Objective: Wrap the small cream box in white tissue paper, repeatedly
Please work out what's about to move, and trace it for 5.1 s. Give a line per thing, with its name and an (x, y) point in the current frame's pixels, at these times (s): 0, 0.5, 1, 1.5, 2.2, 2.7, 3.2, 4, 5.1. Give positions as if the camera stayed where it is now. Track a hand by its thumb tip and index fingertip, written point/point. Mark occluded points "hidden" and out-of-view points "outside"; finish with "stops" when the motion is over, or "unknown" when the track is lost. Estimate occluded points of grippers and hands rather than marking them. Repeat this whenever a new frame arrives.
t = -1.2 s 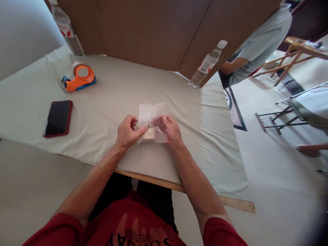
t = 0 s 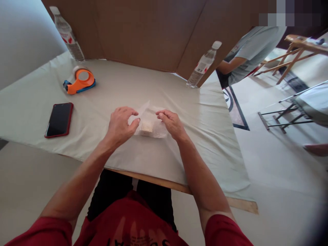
small cream box: (147, 128) (147, 128) (147, 128) (147, 128) (146, 127) (187, 138) (190, 137) stops
white tissue paper: (149, 122) (144, 119) (148, 127) (148, 129) (143, 131) stops
left hand: (137, 118)/(138, 114) (130, 105)/(131, 107) (131, 121)/(136, 129) (136, 139)/(137, 138) (134, 149)/(136, 144) (135, 153)/(133, 145) (139, 133)/(138, 121) (99, 147)/(95, 134) (132, 138)/(136, 130)
right hand: (160, 113)/(155, 115) (156, 114)/(152, 112) (156, 145)/(155, 151) (164, 140)/(160, 140) (144, 131)/(144, 120) (177, 137)/(180, 124) (143, 132)/(144, 122) (143, 132)/(148, 122) (142, 135)/(148, 125)

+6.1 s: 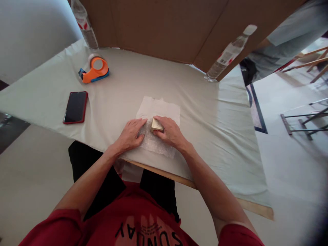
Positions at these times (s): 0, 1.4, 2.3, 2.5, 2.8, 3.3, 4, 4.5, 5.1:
small cream box: (157, 125) (160, 124) (161, 130) (159, 133) (159, 134) (156, 132) (156, 135) (156, 143) (157, 139)
white tissue paper: (158, 126) (161, 117) (163, 121) (162, 124) (160, 124) (159, 123) (157, 138) (157, 137) (159, 128)
left hand: (141, 135)/(148, 120) (152, 131)/(151, 132) (156, 129)/(152, 132) (156, 130)/(152, 133) (156, 131)/(155, 130) (150, 129)/(150, 118) (141, 152)/(144, 153) (145, 151)/(146, 153) (149, 141)/(149, 142)
right hand: (154, 130)/(152, 117) (170, 131)/(169, 134) (167, 129)/(169, 133) (166, 130)/(167, 134) (171, 131)/(171, 130) (164, 135)/(160, 131) (158, 141)/(157, 131) (156, 152)/(157, 137) (160, 149)/(160, 136)

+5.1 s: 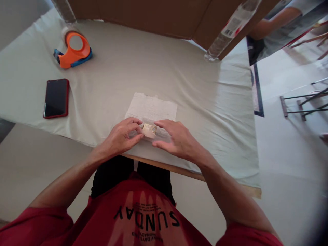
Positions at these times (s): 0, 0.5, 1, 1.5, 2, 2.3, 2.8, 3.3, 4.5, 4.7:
small cream box: (149, 131) (149, 130) (149, 132) (148, 128) (143, 128) (143, 128) hidden hidden (155, 134) (155, 134)
white tissue paper: (151, 118) (150, 117) (152, 118) (153, 116) (150, 117) (150, 118) (154, 116) hidden (159, 123) (158, 123)
left hand: (141, 133)/(141, 134) (144, 128)/(141, 131) (145, 126)/(142, 130) (137, 127)/(136, 118) (126, 127)/(122, 120) (133, 126)/(126, 127) (142, 124)/(136, 126) unknown
right hand: (154, 141)/(154, 127) (153, 127)/(156, 130) (153, 125)/(155, 128) (147, 139)/(142, 133) (144, 135)/(142, 132) (142, 134)/(143, 135) (142, 136)/(142, 128) (168, 137)/(167, 131) (163, 132)/(173, 114) (161, 130)/(172, 115)

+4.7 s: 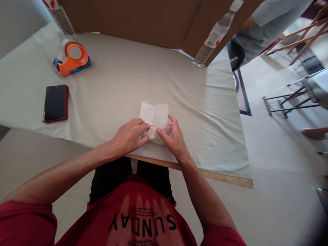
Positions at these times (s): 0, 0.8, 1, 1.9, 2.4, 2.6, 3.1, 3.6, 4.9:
white tissue paper: (154, 122) (154, 121) (153, 121) (149, 121) (150, 122) (150, 120) (151, 121) (151, 121) (148, 134)
left hand: (145, 135)/(148, 131) (148, 137)/(151, 136) (149, 137)/(153, 135) (151, 133)/(145, 135) (149, 135)/(149, 126) (150, 134)/(154, 120) (150, 134)/(156, 120) (151, 134)/(155, 130) (150, 135)/(148, 124)
right hand: (158, 129)/(166, 114) (156, 125)/(163, 113) (154, 124)/(160, 113) (155, 141)/(155, 117) (158, 125)/(155, 113) (158, 123)/(154, 112) (156, 123)/(151, 114) (157, 112)/(159, 108) (157, 140)/(151, 139)

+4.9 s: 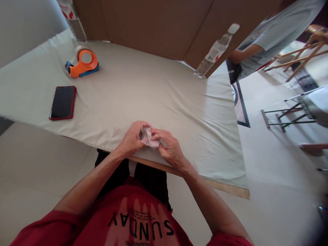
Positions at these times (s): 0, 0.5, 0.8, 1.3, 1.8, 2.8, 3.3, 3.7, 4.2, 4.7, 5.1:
small cream box: (149, 138) (149, 138) (150, 130) (154, 126) (152, 127) (152, 125) (153, 126) (153, 127) (154, 126) stops
white tissue paper: (149, 137) (149, 136) (150, 128) (153, 124) (152, 125) (152, 124) (153, 125) stops
left hand: (150, 139)/(149, 127) (142, 143)/(146, 134) (151, 124)/(149, 117) (151, 122)/(148, 115) (152, 131)/(153, 118) (153, 128)/(153, 120) (153, 126)/(152, 116) (154, 122)/(150, 108) (154, 123)/(152, 107) stops
right hand: (158, 143)/(152, 142) (154, 143)/(152, 138) (156, 122)/(157, 124) (153, 130)/(159, 117) (151, 133)/(151, 125) (153, 132)/(155, 122) (153, 127)/(155, 120) (154, 123)/(159, 109) (155, 121)/(159, 111) (160, 116)/(158, 112) (155, 115)/(155, 119)

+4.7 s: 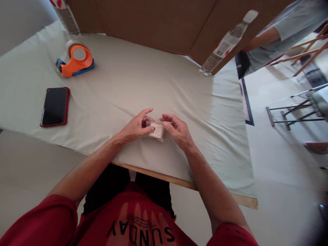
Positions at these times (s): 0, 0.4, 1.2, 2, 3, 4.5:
left hand: (155, 129)/(154, 110) (155, 129)/(155, 111) (155, 126)/(156, 116) (153, 127)/(155, 115) (125, 157)/(128, 144) (151, 132)/(154, 109)
right hand: (162, 122)/(160, 116) (157, 120)/(156, 124) (156, 126)/(150, 125) (153, 134)/(153, 121) (235, 180)/(243, 176) (164, 127)/(159, 122)

